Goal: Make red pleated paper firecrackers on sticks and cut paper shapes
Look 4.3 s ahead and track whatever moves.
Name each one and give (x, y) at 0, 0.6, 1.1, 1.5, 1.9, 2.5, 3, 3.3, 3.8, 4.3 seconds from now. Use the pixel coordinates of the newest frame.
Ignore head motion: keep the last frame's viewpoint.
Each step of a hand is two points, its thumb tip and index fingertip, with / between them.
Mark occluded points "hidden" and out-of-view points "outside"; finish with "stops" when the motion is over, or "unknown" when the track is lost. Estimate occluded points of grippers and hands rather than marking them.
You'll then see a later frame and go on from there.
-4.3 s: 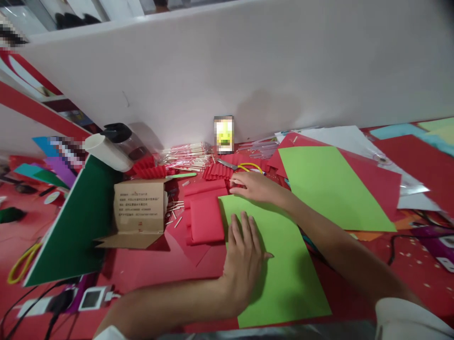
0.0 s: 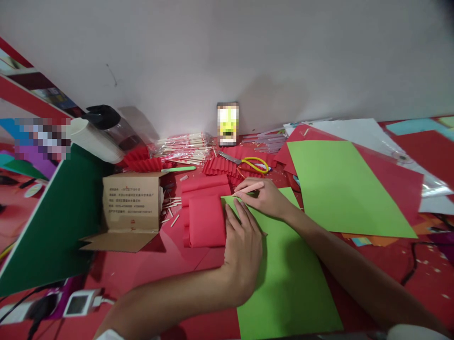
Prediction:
pink pen-shaped tool: (249, 189) (249, 188) (252, 187) (251, 190) (261, 182) (264, 172) (263, 174) (258, 172) (254, 173) (253, 180)
left hand: (253, 231)/(245, 205) (254, 230)/(244, 206) (262, 238)/(261, 226) (192, 182)/(198, 186) (169, 168)/(172, 165) (183, 175)/(183, 174) (179, 170)/(179, 170) (194, 160)/(196, 163) (219, 176)/(225, 177) (224, 180)/(231, 183)
right hand: (237, 193)/(235, 197) (237, 193)/(235, 197) (239, 188)/(230, 189) (240, 192)/(231, 190) (247, 182)/(236, 180) (253, 183)/(249, 180) (255, 173)/(259, 173) (256, 172)/(253, 172) (253, 174)/(247, 173) (245, 183)/(241, 181)

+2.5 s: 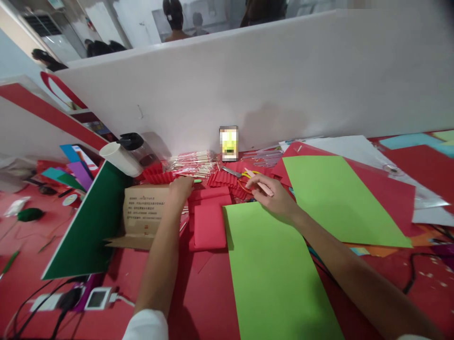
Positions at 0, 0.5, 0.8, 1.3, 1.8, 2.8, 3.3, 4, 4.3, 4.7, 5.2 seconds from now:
pink pen-shaped tool: (260, 183) (258, 185) (253, 183) (250, 184) (251, 190) (250, 195) (262, 185) (255, 194) (253, 186) (252, 183) (248, 189)
left hand: (191, 187)/(191, 186) (188, 182)/(188, 183) (201, 174)/(203, 176) (221, 187)/(226, 188) (225, 190)/(231, 193) (228, 193)/(231, 197) (194, 176)/(191, 180) (233, 189)/(239, 189) (231, 190)/(240, 195) (228, 191)/(243, 196) (233, 195)/(237, 197)
right hand: (251, 193)/(247, 190) (251, 184)/(255, 185) (251, 183)/(250, 184) (249, 185)/(245, 184) (243, 192)/(239, 191) (243, 197)/(244, 203) (255, 187)/(261, 193) (247, 196)/(250, 201) (247, 194)/(247, 195) (250, 196)/(252, 198) (245, 199)/(244, 195)

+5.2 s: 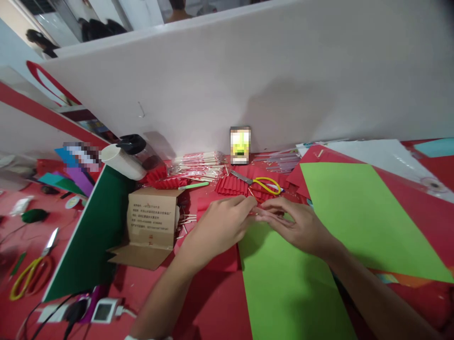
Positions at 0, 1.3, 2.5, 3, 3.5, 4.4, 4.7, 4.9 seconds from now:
pink pen-shaped tool: (270, 214) (281, 224) (274, 187) (287, 202) stops
left hand: (248, 214)/(252, 214) (244, 220)/(250, 222) (197, 202)/(201, 201) (208, 208)/(205, 207) unknown
right hand: (261, 218)/(259, 212) (262, 222)/(251, 220) (284, 192)/(282, 193) (255, 214)/(252, 208) (255, 213)/(249, 215) (258, 217)/(250, 220) stops

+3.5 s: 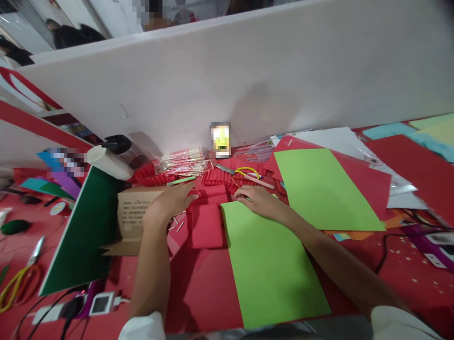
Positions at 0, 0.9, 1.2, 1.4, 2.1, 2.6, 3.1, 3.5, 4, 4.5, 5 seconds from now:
red pleated paper strip: (149, 176) (149, 176) (149, 176) (149, 176) (149, 176) (155, 177) (169, 167) (182, 171) stops
right hand: (238, 198)/(233, 201) (239, 201)/(234, 205) (239, 201)/(235, 205) (239, 200)/(236, 205) (243, 195)/(241, 199) (243, 196)/(241, 199) (244, 196)/(241, 199) (243, 196)/(241, 200) (241, 198)/(239, 202) (246, 193)/(243, 195) (203, 190)/(196, 191)

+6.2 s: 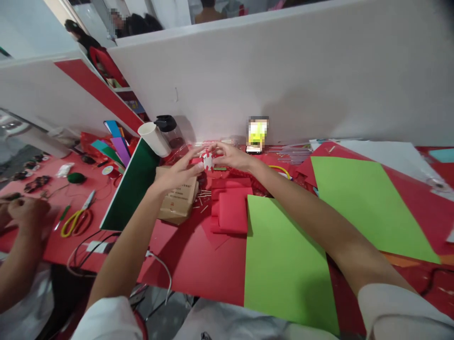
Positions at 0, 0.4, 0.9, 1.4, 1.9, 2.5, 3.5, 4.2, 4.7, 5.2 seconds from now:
red and white round piece: (208, 161) (202, 180) (207, 182) (211, 181) (213, 177) (215, 176) (210, 174) (212, 175) (216, 176) (219, 176)
left hand: (203, 164)/(207, 150) (204, 181)/(203, 171) (210, 182)/(208, 176) (215, 184)/(211, 176) (218, 180)/(214, 174) (221, 180)/(217, 174) (204, 170)/(208, 171) (207, 172)/(208, 172) (218, 179)/(215, 172) (222, 181)/(219, 173)
right hand: (210, 164)/(208, 154) (214, 182)/(211, 175) (220, 187)/(212, 180) (219, 179)/(211, 174) (219, 177)/(213, 175) (224, 178)/(215, 174) (225, 176)/(213, 172) (224, 181)/(217, 173) stops

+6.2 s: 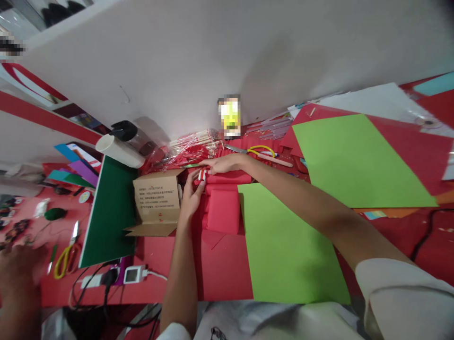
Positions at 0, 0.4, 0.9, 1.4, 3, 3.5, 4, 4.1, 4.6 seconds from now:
light green paper sheet: (289, 243) (289, 243) (289, 243) (289, 243) (289, 243) (293, 245) (296, 231) (299, 232) (239, 174)
red and white round piece: (201, 176) (200, 176) (195, 177) (192, 178) (158, 166) stops
stack of folded red paper: (223, 205) (223, 205) (223, 205) (223, 205) (223, 205) (225, 204) (210, 196) (211, 199) hidden
left hand: (207, 181)/(202, 171) (206, 181)/(202, 171) (199, 179)/(197, 170) (183, 176)/(186, 167) (159, 166)/(159, 162) (215, 189)/(211, 175) (188, 181)/(191, 174) (184, 182)/(188, 175) (238, 243)/(232, 216)
right hand: (212, 175)/(195, 170) (211, 175)/(195, 170) (208, 175)/(196, 170) (198, 175)/(191, 169) (254, 184)/(251, 182) (261, 184)/(261, 189) (268, 170)/(269, 171) (269, 170)/(271, 170) (289, 132)/(289, 128)

